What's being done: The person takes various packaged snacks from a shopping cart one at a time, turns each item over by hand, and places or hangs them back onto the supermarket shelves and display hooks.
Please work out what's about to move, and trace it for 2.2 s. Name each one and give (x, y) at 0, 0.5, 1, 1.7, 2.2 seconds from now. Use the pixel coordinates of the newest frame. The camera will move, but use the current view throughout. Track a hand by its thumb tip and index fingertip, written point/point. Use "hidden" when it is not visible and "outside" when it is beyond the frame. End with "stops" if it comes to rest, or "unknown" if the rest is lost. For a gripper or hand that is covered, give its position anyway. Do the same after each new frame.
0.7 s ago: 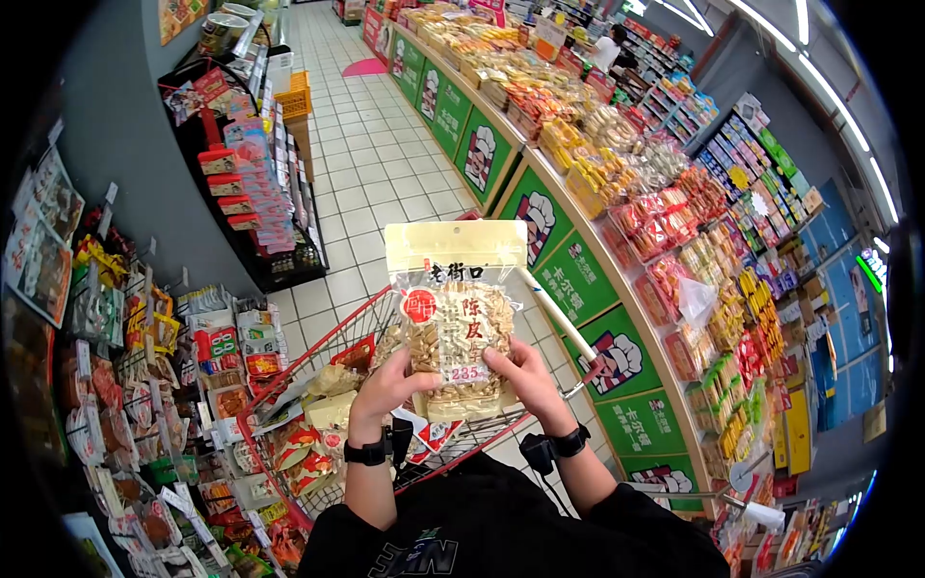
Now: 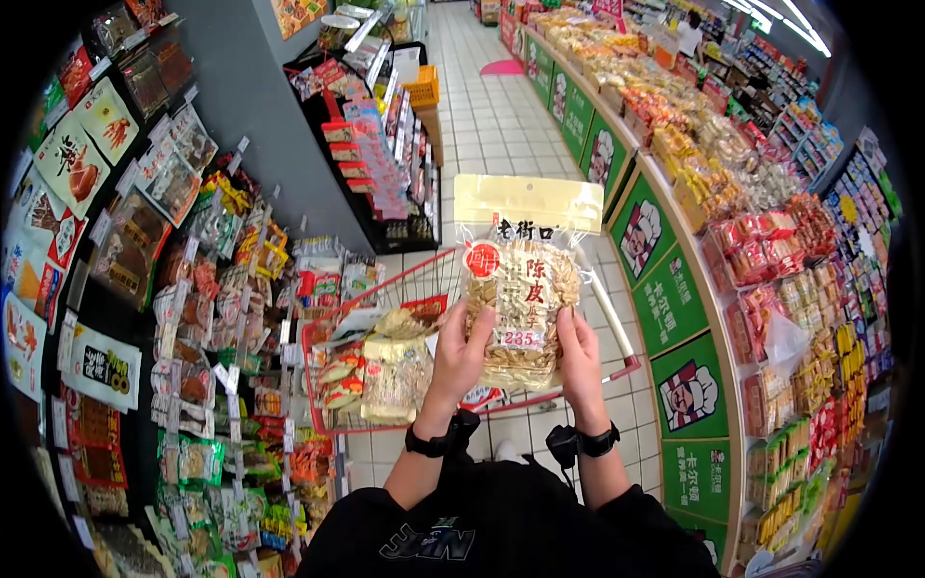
cream-colored bag of sunflower seeds: (522, 282) (525, 354) (333, 532) outside outside
left hand: (487, 307)/(488, 297) (493, 387)/(495, 372) (357, 572)/(330, 549) outside outside
right hand: (566, 307)/(541, 301) (568, 374)/(544, 371) outside/(367, 525) outside outside

